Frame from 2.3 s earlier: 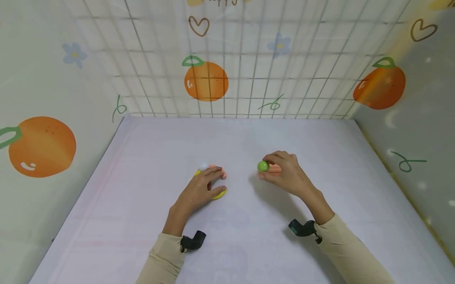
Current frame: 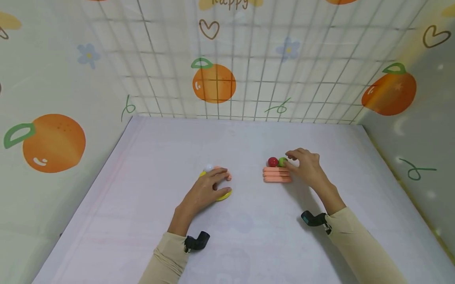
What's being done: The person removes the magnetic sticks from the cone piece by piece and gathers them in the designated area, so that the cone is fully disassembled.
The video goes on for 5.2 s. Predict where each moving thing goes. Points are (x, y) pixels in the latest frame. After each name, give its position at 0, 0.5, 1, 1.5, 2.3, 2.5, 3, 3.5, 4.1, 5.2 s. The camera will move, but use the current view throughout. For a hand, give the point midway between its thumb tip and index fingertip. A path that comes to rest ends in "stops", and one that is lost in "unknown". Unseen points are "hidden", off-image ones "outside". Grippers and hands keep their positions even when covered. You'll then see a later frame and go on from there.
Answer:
yellow curved stick: (225, 196) (227, 194) (226, 194) (226, 194) (231, 196) (238, 193) (256, 187) (271, 183) (277, 184) (278, 185)
red ball: hidden (211, 192) (211, 193) (211, 191) (212, 189) (213, 189) (213, 189) (213, 189) (213, 189) (227, 187)
yellow curved stick: (203, 174) (205, 177) (205, 182) (206, 177) (208, 173) (208, 173) (209, 173) (209, 173) (209, 173) (217, 179)
pink curved stick: (225, 170) (227, 171) (227, 171) (225, 170) (228, 169) (228, 170) (229, 169) (229, 169) (229, 169) (231, 164)
left hand: (228, 182) (217, 174) (213, 186) (213, 191) (213, 189) (213, 189) (214, 189) (214, 189) (214, 189) (224, 184)
right hand: (282, 160) (254, 178) (234, 190) (227, 194) (231, 197) (239, 194) (257, 190) (271, 185) (279, 186) (275, 188)

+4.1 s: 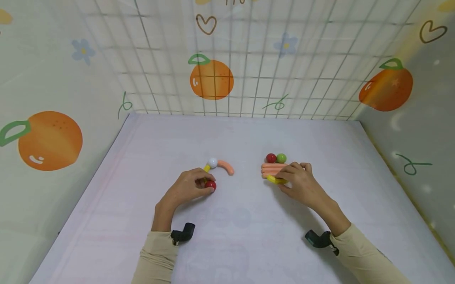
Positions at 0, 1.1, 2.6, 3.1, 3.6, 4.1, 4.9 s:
red ball: (211, 186) (225, 184) (236, 181) (239, 185) (246, 178) (252, 171) (260, 159)
yellow curved stick: (207, 170) (215, 175) (224, 179) stops
left hand: (212, 186) (222, 181) stops
right hand: (276, 182) (273, 184) (235, 181) (237, 185) (244, 180) (250, 173) (258, 161)

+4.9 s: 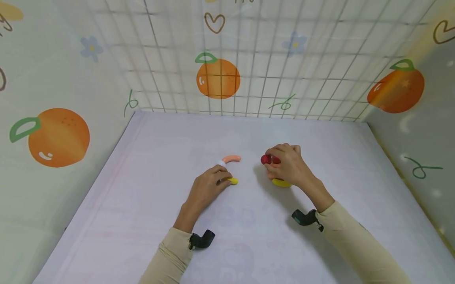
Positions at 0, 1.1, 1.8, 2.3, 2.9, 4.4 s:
yellow curved stick: (231, 181) (230, 180) (231, 180) (231, 180) (228, 178) (245, 179)
right hand: (264, 161) (263, 156) (263, 157) (253, 164) (233, 178) (245, 181)

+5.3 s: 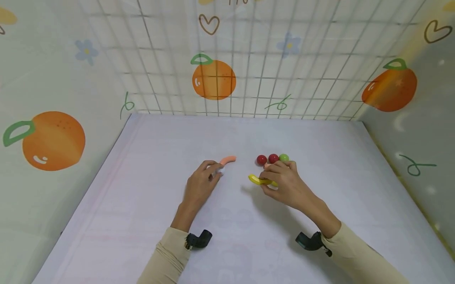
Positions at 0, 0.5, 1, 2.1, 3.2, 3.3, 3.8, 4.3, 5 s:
yellow curved stick: (259, 181) (267, 184) (274, 188) (281, 189) stops
white ball: (217, 169) (217, 169) (218, 170) (219, 169) (228, 177) (227, 178) (230, 178) (234, 177) (242, 171)
right hand: (260, 184) (268, 186) (274, 190) (281, 192) (265, 190) (260, 188) (234, 177) (230, 179) (240, 174)

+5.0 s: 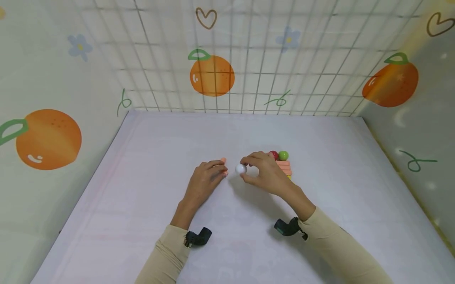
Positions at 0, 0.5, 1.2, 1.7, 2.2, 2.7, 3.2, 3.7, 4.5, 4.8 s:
white ball: (241, 169) (257, 156) (281, 152) (293, 152) (295, 154) stops
pink curved stick: (223, 166) (223, 166) (224, 166) (224, 166) (223, 166) (224, 166) (223, 170) (232, 173) (234, 175) (241, 174)
right hand: (239, 171) (256, 159) (280, 154) (292, 153) (293, 156) (292, 155) (274, 165) (244, 174) (240, 176) (247, 177)

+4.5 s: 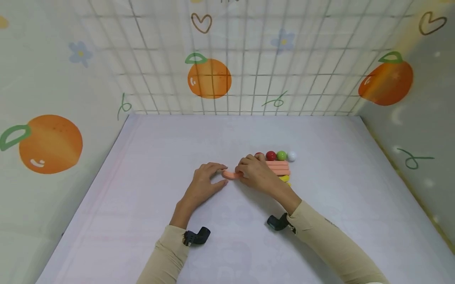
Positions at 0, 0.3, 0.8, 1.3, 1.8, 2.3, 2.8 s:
pink curved stick: (232, 176) (238, 174) (253, 175) (265, 179) (274, 181) (280, 184) (282, 188)
left hand: (226, 175) (231, 173) (247, 175) (259, 178) (269, 180) (273, 182) (273, 184)
right hand: (237, 176) (245, 177) (260, 179) (272, 183) (280, 186) (287, 189) (287, 191)

